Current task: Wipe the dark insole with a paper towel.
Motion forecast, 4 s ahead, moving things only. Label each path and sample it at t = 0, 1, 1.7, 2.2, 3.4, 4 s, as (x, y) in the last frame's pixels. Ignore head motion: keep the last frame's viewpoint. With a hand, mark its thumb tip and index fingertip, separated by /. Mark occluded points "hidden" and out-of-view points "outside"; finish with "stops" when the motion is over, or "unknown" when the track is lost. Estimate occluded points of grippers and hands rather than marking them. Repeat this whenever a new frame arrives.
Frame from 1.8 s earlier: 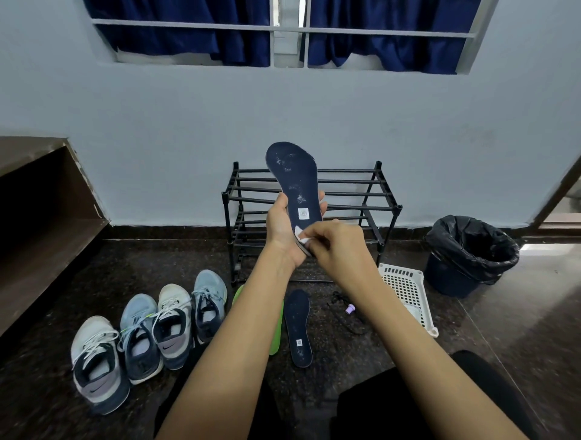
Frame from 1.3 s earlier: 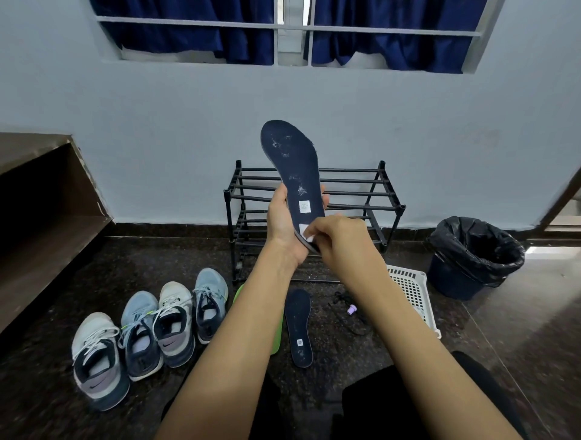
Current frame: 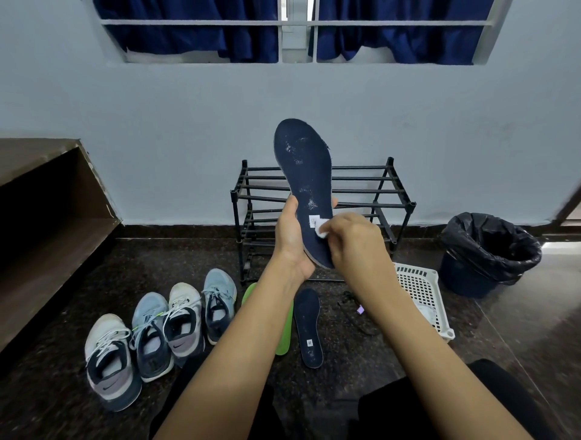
dark navy insole: (310, 191) (312, 198) (310, 197) (317, 201) (309, 196) (297, 193)
small white paper towel: (321, 228) (305, 235) (303, 240) (309, 232) (306, 236) (306, 243)
left hand: (302, 194)/(331, 202) (299, 196)/(331, 203) (299, 194)/(330, 202) (307, 197)/(341, 209) (299, 189)/(328, 195) (284, 186)/(315, 190)
right hand: (334, 235)/(322, 235) (310, 238)/(302, 235) (305, 244)/(299, 240) (315, 237)/(306, 231) (311, 240)/(303, 235) (311, 246)/(304, 245)

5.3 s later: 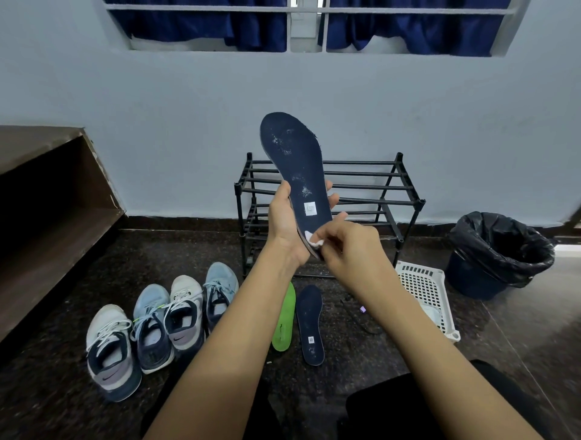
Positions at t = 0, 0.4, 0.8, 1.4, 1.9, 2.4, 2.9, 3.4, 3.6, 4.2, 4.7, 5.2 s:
dark navy insole: (304, 183) (309, 181) (316, 184) (314, 193) (326, 203) (331, 208) (317, 203) (317, 201) (322, 203) (324, 195) stops
small white paper towel: (312, 239) (314, 228) (313, 226) (312, 232) (321, 229) (323, 227) (313, 229) (314, 234) (319, 230) stops
left hand: (294, 180)/(325, 183) (300, 178)/(329, 180) (304, 182)/(336, 187) (299, 189)/(338, 200) (313, 196)/(353, 211) (316, 201)/(354, 216) (302, 197)/(340, 206) (302, 197)/(340, 208) (309, 200)/(347, 212) (311, 196)/(348, 208) stops
right hand: (326, 242)/(311, 240) (322, 233)/(314, 226) (324, 233)/(313, 226) (320, 238)/(309, 231) (329, 235)/(319, 228) (330, 232)/(319, 225) (322, 236)/(310, 228) (323, 239)/(311, 234) (331, 236)/(315, 229) (330, 232)/(316, 228) (331, 232)/(316, 232) (328, 234)/(314, 233)

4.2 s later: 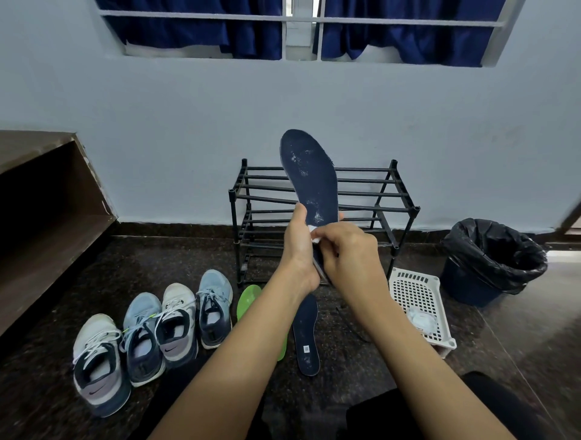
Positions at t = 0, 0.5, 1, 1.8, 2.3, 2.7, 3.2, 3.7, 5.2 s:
dark navy insole: (319, 203) (318, 202) (317, 201) (327, 208) (329, 210) (330, 211) (326, 209) (324, 209) (332, 213)
small white paper towel: (313, 233) (314, 234) (313, 237) (317, 234) (320, 233) (321, 232) (317, 238) (316, 244) (326, 239)
left hand: (306, 204)/(343, 216) (306, 203)/(342, 215) (305, 203)/(341, 216) (312, 210)/(347, 220) (315, 211)/(350, 222) (318, 211)/(350, 220) (313, 208)/(347, 219) (308, 205)/(342, 216) (319, 211)/(351, 222)
right hand: (325, 241)/(311, 237) (326, 241)/(311, 240) (323, 243)/(309, 241) (331, 243)/(314, 236) (334, 243)/(318, 236) (332, 241)/(317, 236) (329, 245)/(313, 239) (327, 248)/(311, 242) (337, 254)/(324, 249)

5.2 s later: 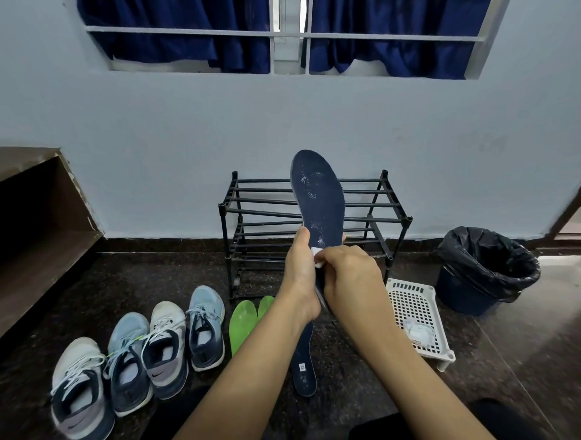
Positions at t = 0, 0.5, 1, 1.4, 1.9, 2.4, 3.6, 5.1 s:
right hand: (330, 271)/(316, 267) (331, 275)/(317, 270) (335, 268)/(318, 267) (345, 261)/(328, 258) (341, 259)/(322, 255) (338, 257)/(320, 255) (324, 256)/(309, 249) (323, 262)/(308, 254)

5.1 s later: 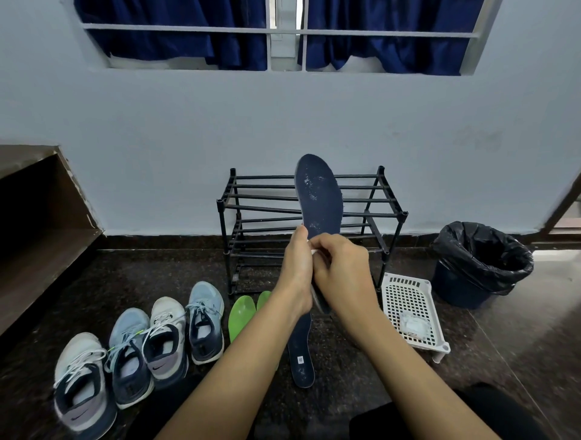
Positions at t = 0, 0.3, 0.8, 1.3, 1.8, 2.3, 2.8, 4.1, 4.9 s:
left hand: (308, 227)/(337, 236) (311, 229)/(342, 241) (314, 228)/(343, 239) (315, 229)/(347, 238) (315, 226)/(343, 234) (308, 230)/(337, 238) (306, 229)/(334, 237) (315, 232)/(334, 235) (318, 234)/(331, 242)
right hand: (318, 253)/(304, 246) (321, 256)/(305, 249) (325, 253)/(309, 248) (328, 253)/(312, 248) (326, 252)/(312, 245) (317, 252)/(303, 245) (318, 259)/(302, 256) (331, 258)/(316, 252) (332, 255)/(319, 250)

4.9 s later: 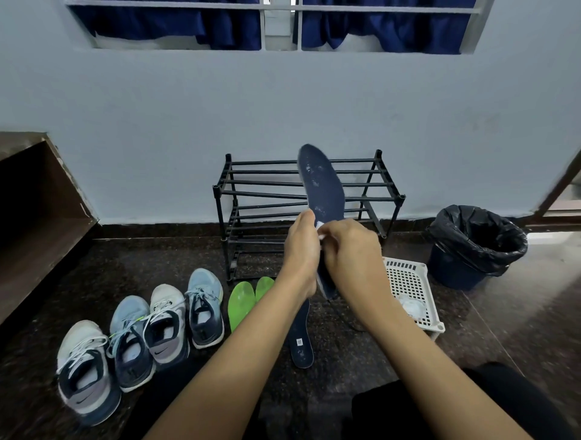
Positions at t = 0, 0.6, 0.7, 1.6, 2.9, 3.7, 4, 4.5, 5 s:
dark navy insole: (329, 214) (334, 204) (330, 212) (333, 208) (327, 207) (321, 209) (315, 215) (320, 217) (320, 217)
small white paper towel: (320, 229) (331, 219) (322, 227) (330, 229) (318, 224) (309, 225) (301, 225) (305, 227) (308, 228)
left hand: (316, 217)/(329, 224) (321, 211)/(338, 214) (315, 211)/(334, 215) (322, 211)/(342, 223) (306, 202)/(341, 217) (303, 202)/(339, 220) (294, 203)/(333, 218) (300, 204)/(338, 222) (301, 206)/(339, 221)
right hand: (331, 237)/(318, 232) (344, 221)/(330, 217) (335, 233)/(318, 230) (348, 229)/(329, 229) (336, 232)/(318, 229) (323, 235)/(304, 231) (313, 241)/(299, 240) (316, 239)/(297, 234) (316, 239)/(297, 231)

